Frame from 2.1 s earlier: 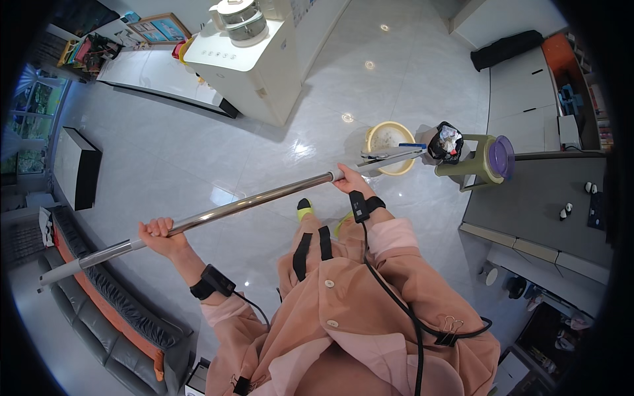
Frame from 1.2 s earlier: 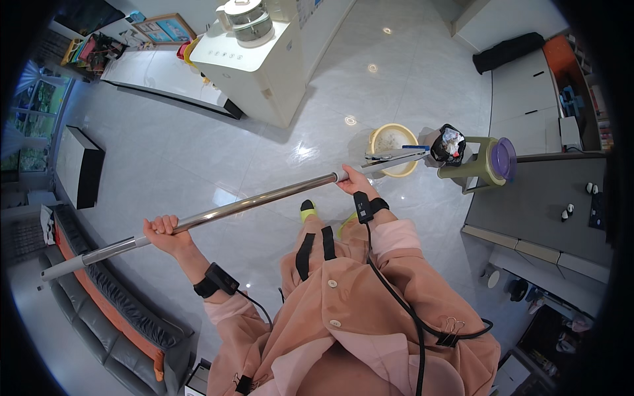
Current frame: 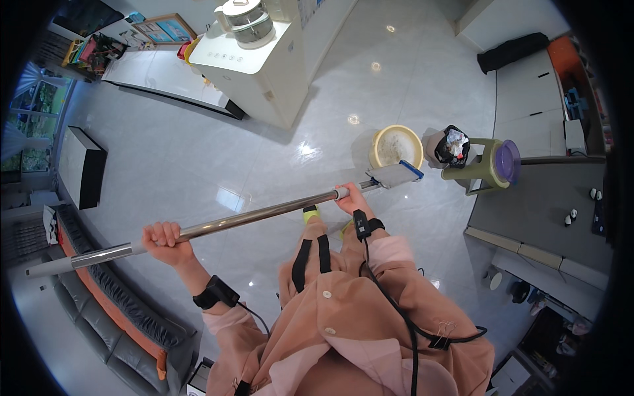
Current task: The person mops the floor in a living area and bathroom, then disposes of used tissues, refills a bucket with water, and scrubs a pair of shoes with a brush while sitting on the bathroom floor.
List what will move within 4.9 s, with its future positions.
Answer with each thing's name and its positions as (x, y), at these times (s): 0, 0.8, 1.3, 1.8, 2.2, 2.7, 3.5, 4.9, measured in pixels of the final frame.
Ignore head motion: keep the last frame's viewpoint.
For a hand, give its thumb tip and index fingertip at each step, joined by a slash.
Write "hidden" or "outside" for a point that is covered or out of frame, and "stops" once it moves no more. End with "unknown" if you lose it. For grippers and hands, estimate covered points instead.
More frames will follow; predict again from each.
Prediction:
flat mop with metal pole: (301, 203) (301, 194) (351, 133) (430, 45) (434, 14) outside outside outside
left hand: (143, 228)/(154, 239) (145, 210)/(156, 222) (196, 68)/(204, 84) outside unknown
right hand: (343, 185)/(343, 184) (341, 180)/(340, 180) (385, 142)/(383, 143) (428, 96)/(427, 96) (434, 72)/(432, 72) (439, 7)/(435, 7) outside unknown

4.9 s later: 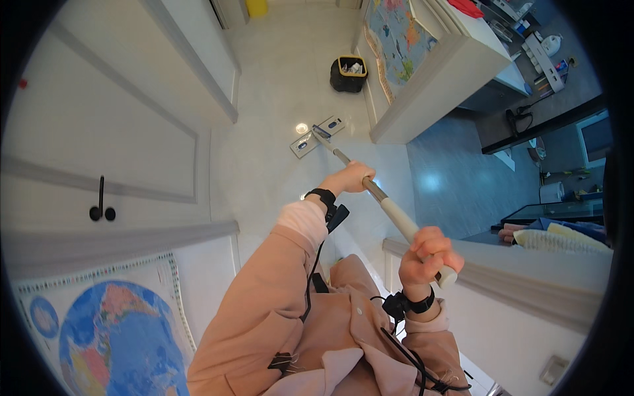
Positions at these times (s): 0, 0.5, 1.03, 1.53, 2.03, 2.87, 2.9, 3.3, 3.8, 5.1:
flat mop with metal pole: (359, 174) (346, 78) (329, 25) (330, 10) (310, 14) (326, 122) (327, 129) (360, 218) (438, 167) (507, 144)
left hand: (370, 186)/(366, 183) (354, 109)/(352, 107) (343, 52)/(338, 51) (349, 26)/(345, 24) (327, 37)/(320, 34) (338, 104)/(331, 113) (337, 112)/(330, 121) (352, 198)/(348, 206) (405, 155)/(402, 164) (493, 141)/(488, 142)
right hand: (440, 255)/(438, 257) (402, 84)/(406, 94) (364, 6)/(369, 7) outside outside outside (347, 4)/outside (366, 99)/(361, 101) (489, 70)/(483, 69) (554, 98)/(551, 98)

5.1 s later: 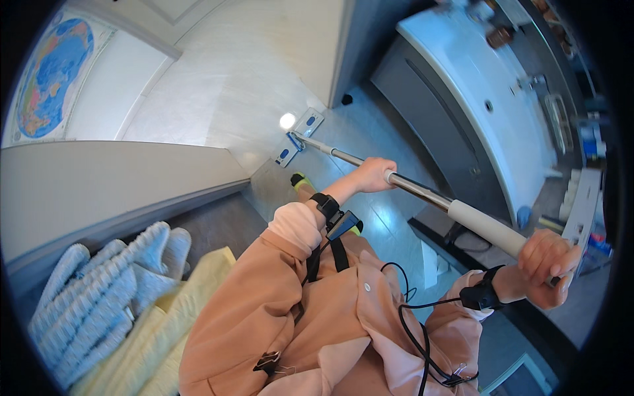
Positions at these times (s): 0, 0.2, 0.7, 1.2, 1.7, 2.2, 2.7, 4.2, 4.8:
flat mop with metal pole: (376, 171) (427, 223) (458, 245) (453, 212) (441, 264) (423, 258) (432, 293) (242, 197) (310, 305)
left hand: (399, 188)/(391, 179) (431, 237)/(426, 227) (445, 256)/(444, 247) (436, 228)/(436, 217) (427, 293)/(427, 285) (396, 274)/(399, 265) (395, 291)/(398, 284) (235, 176)/(238, 177) (301, 253)/(302, 256)
right hand: (561, 281)/(558, 269) (540, 342)/(541, 332) (511, 384)/(518, 376) (509, 357)/(507, 348) outside (484, 395)/(481, 394) outside unknown

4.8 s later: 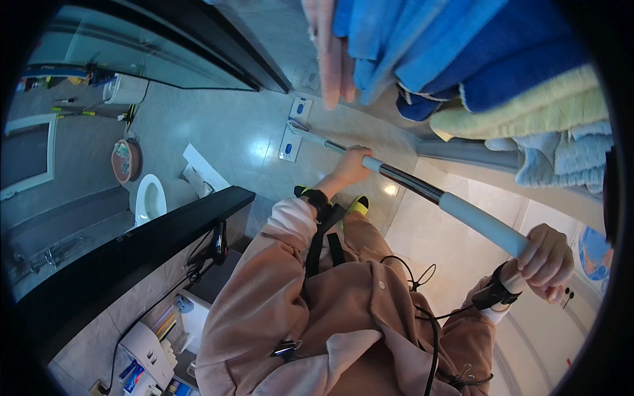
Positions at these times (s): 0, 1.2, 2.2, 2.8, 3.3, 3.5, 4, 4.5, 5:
flat mop with metal pole: (357, 156) (343, 198) (170, 152) (129, 137) (105, 138) (108, 126) (131, 156) (115, 151) (112, 146)
bunch of white paper tissues: (202, 170) (202, 170) (202, 170) (202, 170) (202, 170) (202, 170) (202, 170) (158, 174) (147, 179)
left hand: (373, 165)/(370, 161) (376, 199)/(375, 190) (212, 143)/(209, 140) (165, 124)/(158, 123) (139, 118)/(137, 120) (142, 102)/(141, 102) (166, 128)/(167, 131) (152, 125)/(152, 125) (151, 120)/(152, 128)
right hand: (551, 294)/(547, 282) (562, 283)/(554, 282) (175, 167)/(183, 161) (109, 117)/(120, 112) (68, 92)/(77, 90) (50, 50)/(58, 47) (60, 68)/(65, 62) (53, 109)/(56, 100) (60, 112)/(66, 101)

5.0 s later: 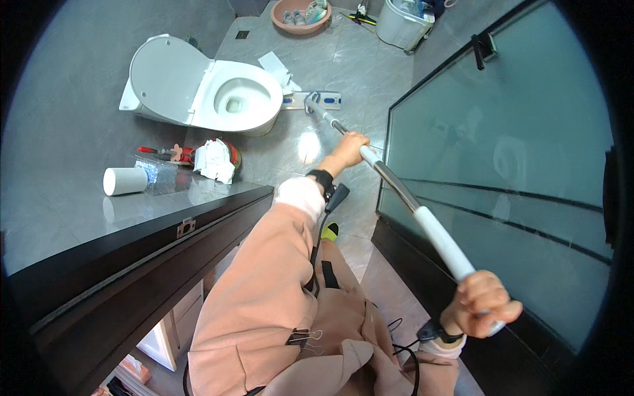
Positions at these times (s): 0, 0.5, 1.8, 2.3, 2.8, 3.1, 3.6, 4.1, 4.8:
flat mop with metal pole: (357, 144) (357, 157) (302, 47) (296, 22) (311, 6) (299, 2) (277, 21) outside (175, 91)
bunch of white paper tissues: (279, 74) (307, 75) outside outside (241, 42) (241, 42) (241, 42) (250, 24) (254, 35)
left hand: (375, 154)/(363, 151) (379, 164)/(367, 161) (308, 16)/(299, 19) outside outside outside outside outside (162, 35)/(156, 48)
right hand: (490, 317)/(493, 309) (496, 323)/(496, 311) outside outside unknown

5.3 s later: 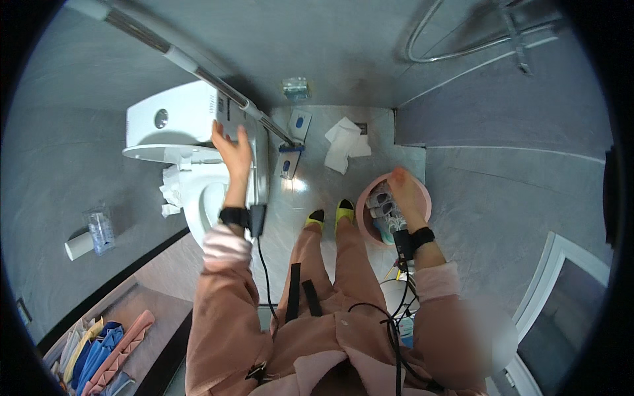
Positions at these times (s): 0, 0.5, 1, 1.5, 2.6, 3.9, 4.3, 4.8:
bunch of white paper tissues: (346, 144) (346, 144) (341, 150) (336, 160) (201, 208) (153, 184) (171, 185) (179, 177)
left hand: (243, 130)/(216, 123) (310, 206)/(299, 197) (303, 206)/(294, 200) (308, 213)/(299, 206) (230, 289)/(225, 286) (188, 260)/(186, 258) (191, 245)/(189, 244) (199, 243)/(198, 242)
right hand: (389, 176)/(394, 169) (356, 164)/(359, 158) (347, 143)/(360, 141) (344, 164)/(347, 165) (202, 222)/(199, 203) (153, 190)/(160, 183) (175, 199)/(175, 190) (176, 195)/(181, 183)

